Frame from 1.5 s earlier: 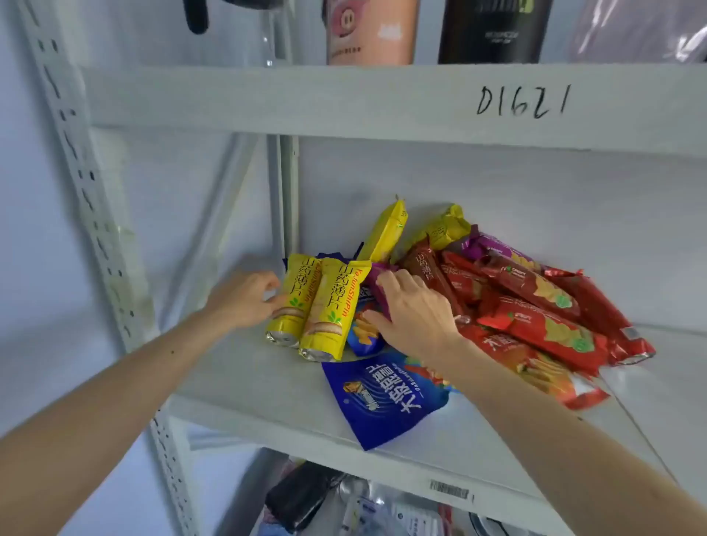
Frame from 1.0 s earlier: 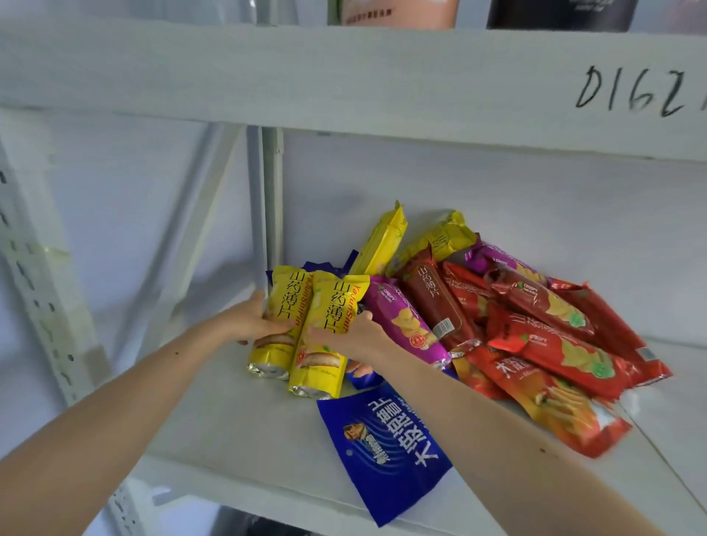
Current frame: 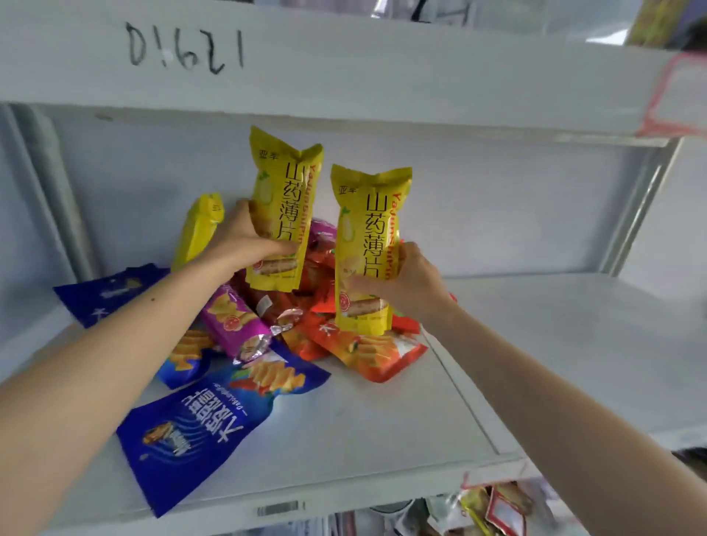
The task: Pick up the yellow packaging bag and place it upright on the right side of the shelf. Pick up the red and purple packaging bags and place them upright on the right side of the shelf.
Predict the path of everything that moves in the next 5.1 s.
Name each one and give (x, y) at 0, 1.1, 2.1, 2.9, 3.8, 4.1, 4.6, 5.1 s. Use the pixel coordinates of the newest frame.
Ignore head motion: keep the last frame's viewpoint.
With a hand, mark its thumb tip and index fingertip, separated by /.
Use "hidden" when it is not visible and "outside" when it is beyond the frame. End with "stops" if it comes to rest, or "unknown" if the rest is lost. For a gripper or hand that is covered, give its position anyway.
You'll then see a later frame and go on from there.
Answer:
yellow yam chip pack: (282, 210) (631, 261) (634, 237) stops
yellow yam chip pack: (368, 249) (695, 278) (679, 257) stops
red yam chip pack: (375, 304) (375, 304) (375, 304) (375, 304) (358, 282) (393, 245) (549, 271) (615, 274)
dark maroon yam chip pack: (359, 263) (359, 263) (359, 263) (359, 263) (371, 240) (456, 218) (654, 277) outside
left hand: (303, 244)/(266, 211) (650, 285)/(602, 263) (588, 301)/(559, 280) (372, 306)/(350, 314) (377, 271)/(327, 266) (419, 248)/(375, 224) (579, 282)/(543, 257) (639, 284)/(605, 261)
right hand: (346, 277)/(382, 257) (663, 300)/(688, 290) (647, 329)/(651, 318) (415, 299)/(420, 274) (381, 271)/(388, 253) (451, 261)/(467, 235) (622, 318)/(657, 299) (668, 326)/(699, 312)

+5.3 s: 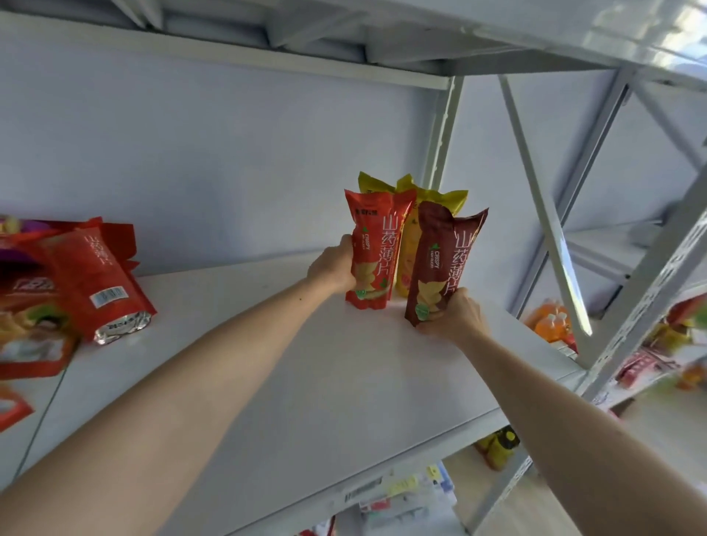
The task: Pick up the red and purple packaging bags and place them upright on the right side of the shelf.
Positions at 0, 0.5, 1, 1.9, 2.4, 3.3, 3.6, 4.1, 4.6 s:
red yam chip pack: (374, 249) (371, 223) stops
dark maroon yam chip pack: (442, 265) (401, 233) stops
purple yam chip pack: (20, 230) (20, 230) (20, 230) outside (78, 199) (338, 262) stops
red yam chip pack: (97, 284) (97, 284) (97, 284) (71, 279) (182, 256) (410, 295) stops
left hand: (373, 284)/(356, 244) (289, 281)/(279, 251) outside outside (93, 190)/(70, 159) (332, 276)/(333, 235) (313, 287)/(313, 249) (143, 297)/(144, 265) outside
right hand: (415, 328)/(448, 301) (366, 331)/(379, 307) (89, 294)/(141, 268) (72, 312)/(119, 291) (183, 307)/(228, 274) (376, 344)/(433, 323) (370, 372)/(427, 347) (196, 341)/(229, 321) outside

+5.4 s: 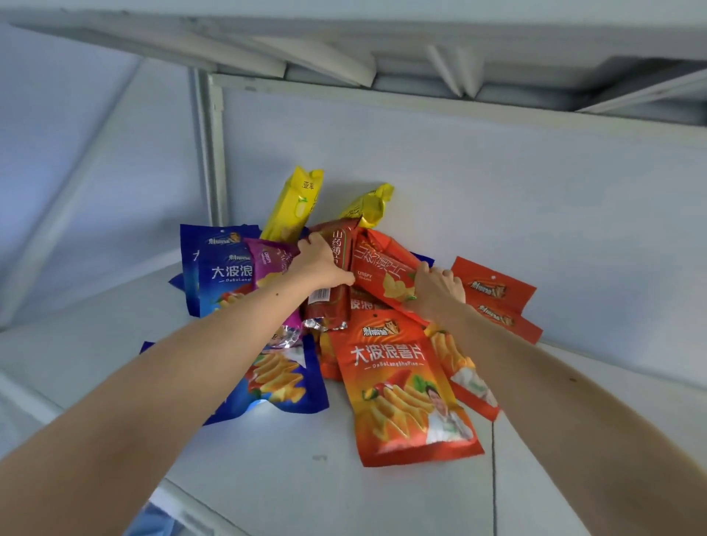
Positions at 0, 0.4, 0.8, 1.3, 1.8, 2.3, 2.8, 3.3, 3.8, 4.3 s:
dark maroon yam chip pack: (330, 276) (367, 225) (528, 297) (623, 377) (692, 366) outside stops
red yam chip pack: (386, 276) (439, 243) (661, 357) outside outside outside outside stops
purple yam chip pack: (273, 276) (273, 276) (273, 276) (273, 276) (273, 276) (273, 276) (273, 276) (273, 276) (276, 292) (307, 260)
red yam chip pack: (395, 250) (395, 250) (395, 250) (395, 250) (395, 250) (395, 250) (395, 250) (395, 250) (383, 266) (407, 261)
left hand: (356, 281)/(309, 231) (399, 258)/(352, 206) (562, 330)/(503, 266) (614, 453)/(599, 338) (679, 425)/(643, 357) (689, 409)/(638, 342) (604, 388)/(586, 335) (400, 314)/(395, 282) (296, 286)/(243, 255) (335, 277)/(312, 249)
right hand: (400, 303)/(421, 268) (449, 295)/(493, 257) (611, 401)/(696, 401) (702, 510)/outside outside outside (693, 457)/outside (473, 327)/(498, 300) (391, 295)/(420, 263) (416, 280)/(434, 259)

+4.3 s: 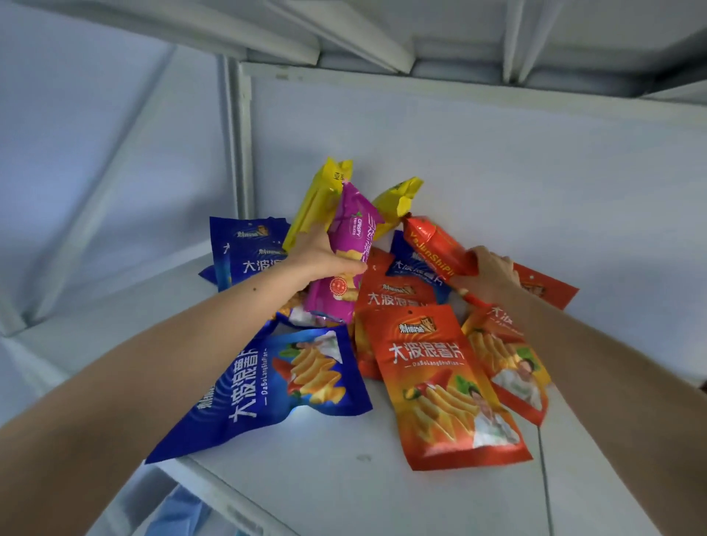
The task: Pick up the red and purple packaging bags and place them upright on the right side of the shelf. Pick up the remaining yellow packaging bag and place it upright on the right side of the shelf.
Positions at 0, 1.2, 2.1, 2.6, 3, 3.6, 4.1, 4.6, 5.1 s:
purple yam chip pack: (344, 254) outside outside outside stops
red yam chip pack: (444, 256) outside hidden hidden hidden hidden hidden hidden hidden
yellow yam chip pack: (318, 203) (318, 203) (318, 203) (318, 203) (318, 203) (318, 203) (327, 204) (315, 194) (304, 208)
yellow yam chip pack: (394, 204) (394, 204) (394, 204) (394, 204) (394, 204) (394, 204) (389, 251) (386, 220) (370, 229)
left hand: (373, 272)/(347, 243) outside outside outside (457, 373)/(430, 315) (312, 246)/(288, 214) (324, 233)/(303, 197) (320, 220)/(294, 198) (310, 242)/(291, 210)
right hand: (451, 276)/(470, 254) outside outside outside (611, 445)/(620, 408) (406, 274)/(432, 245) (407, 270)/(426, 246) (420, 222)/(387, 197) (369, 224)/(392, 185)

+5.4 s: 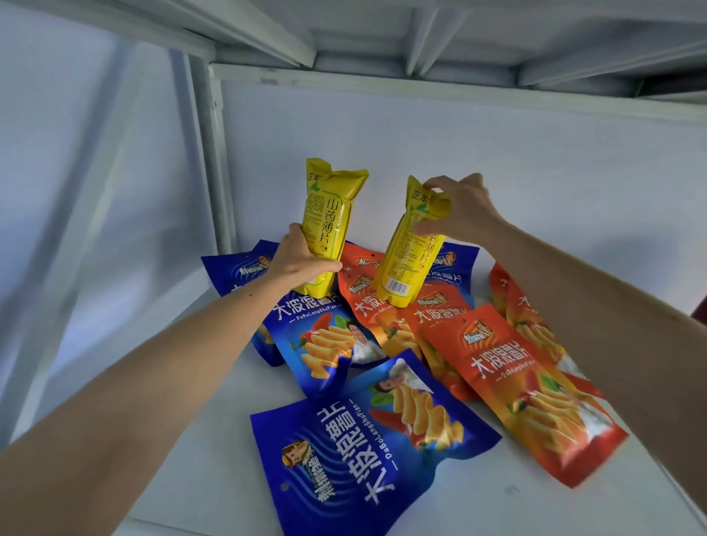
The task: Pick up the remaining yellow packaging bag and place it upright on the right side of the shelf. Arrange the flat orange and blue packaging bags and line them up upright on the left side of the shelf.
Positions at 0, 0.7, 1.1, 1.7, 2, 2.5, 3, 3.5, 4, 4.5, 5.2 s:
yellow yam chip pack: (326, 227) (392, 200) (565, 243) outside outside outside outside outside outside stops
yellow yam chip pack: (412, 243) (438, 239) (643, 289) outside outside outside outside outside outside stops
left hand: (343, 266)/(310, 236) (404, 234)/(381, 205) (574, 283)/(531, 240) outside/(702, 383) outside/(702, 390) outside outside outside outside outside (430, 341)/(391, 306)
right hand: (411, 229)/(423, 186) (439, 220)/(463, 219) (625, 261)/(655, 252) outside outside outside outside outside outside outside (545, 358)/(553, 322)

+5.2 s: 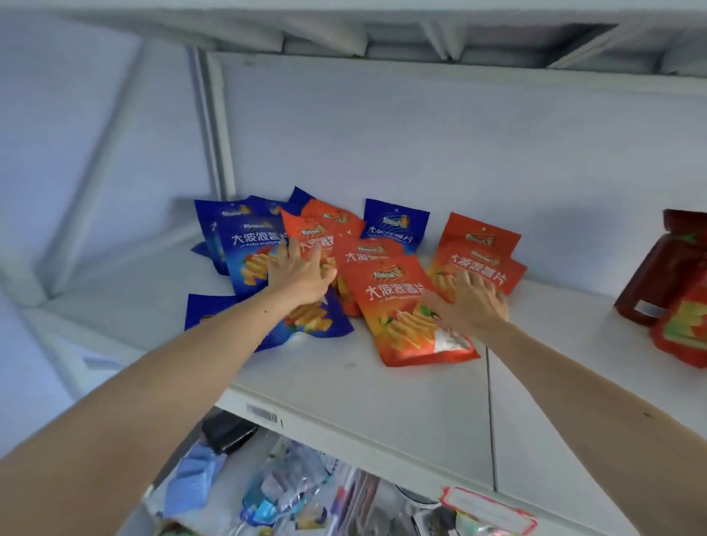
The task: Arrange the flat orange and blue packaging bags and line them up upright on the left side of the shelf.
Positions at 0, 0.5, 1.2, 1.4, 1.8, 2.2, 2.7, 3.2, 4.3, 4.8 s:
left hand: (333, 266)/(312, 239) (279, 247)/(259, 239) (254, 232)/(236, 219) (259, 238)/(250, 226) (282, 223)/(275, 207) (338, 321)/(360, 276) (380, 270)/(389, 239) (568, 348)/(564, 308) outside outside
right hand: (421, 288)/(451, 267) (336, 257)/(356, 247) (304, 225)/(327, 223) (290, 230)/(310, 232) (364, 223)/(386, 221) (415, 252)/(440, 258) (472, 276)/(485, 275) (657, 388)/(678, 386) outside outside

